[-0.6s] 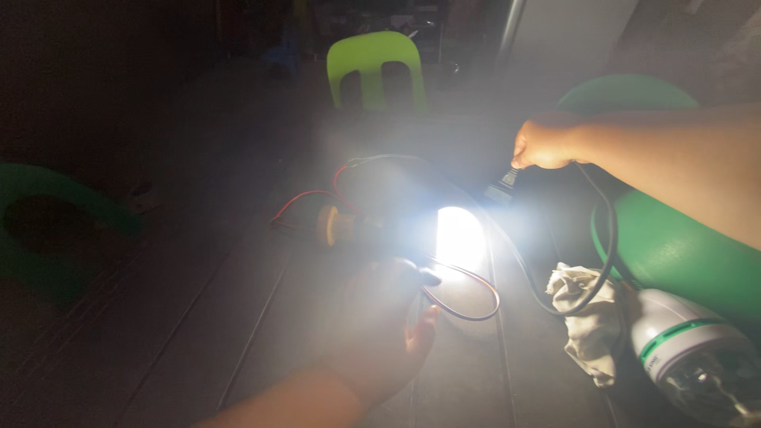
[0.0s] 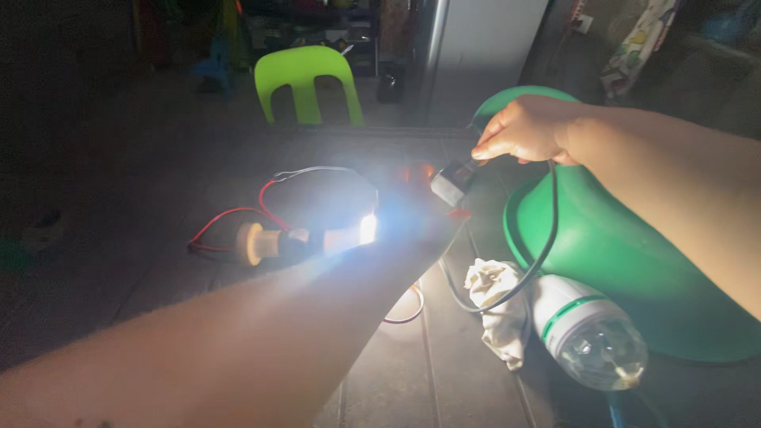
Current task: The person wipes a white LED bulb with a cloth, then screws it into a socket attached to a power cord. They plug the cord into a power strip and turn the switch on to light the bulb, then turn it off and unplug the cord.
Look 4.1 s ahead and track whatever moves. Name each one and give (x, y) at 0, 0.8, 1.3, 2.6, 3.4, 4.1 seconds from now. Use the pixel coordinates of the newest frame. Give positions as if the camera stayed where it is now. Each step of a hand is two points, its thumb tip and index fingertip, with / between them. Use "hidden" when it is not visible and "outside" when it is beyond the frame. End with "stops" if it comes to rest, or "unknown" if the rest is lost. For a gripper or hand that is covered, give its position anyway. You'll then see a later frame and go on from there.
black power cord with plug: (552, 232) (544, 259) (536, 253) (530, 234) (533, 257) (527, 286)
black power strip: (449, 187) (453, 213) (446, 212) (449, 216) (454, 212) (462, 230)
left hand: (457, 215)/(428, 175) (459, 218)/(427, 186) (459, 222)/(426, 192) (460, 242)/(419, 214) (462, 234)/(424, 210) (467, 259)/(430, 231)
right hand: (480, 155)/(478, 154) (463, 192)/(471, 192) (456, 187)/(461, 182) (471, 158)/(477, 154) (515, 167)/(511, 148) (518, 182)/(514, 178)

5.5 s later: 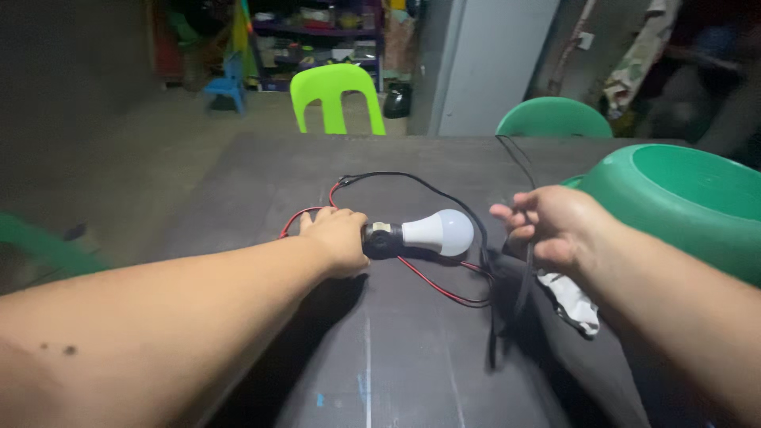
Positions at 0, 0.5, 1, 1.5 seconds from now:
white LED bulb in socket: (401, 237) (406, 243) (403, 201) (368, 191)
black power cord with plug: (523, 291) (535, 338) (522, 337) (526, 344)
left hand: (362, 265)/(361, 230) (363, 255)/(369, 241) (374, 242)/(368, 235) (370, 246)/(361, 244)
right hand: (528, 205)/(521, 203) (522, 262)/(508, 260) (498, 295)/(518, 288) (516, 274)/(509, 277)

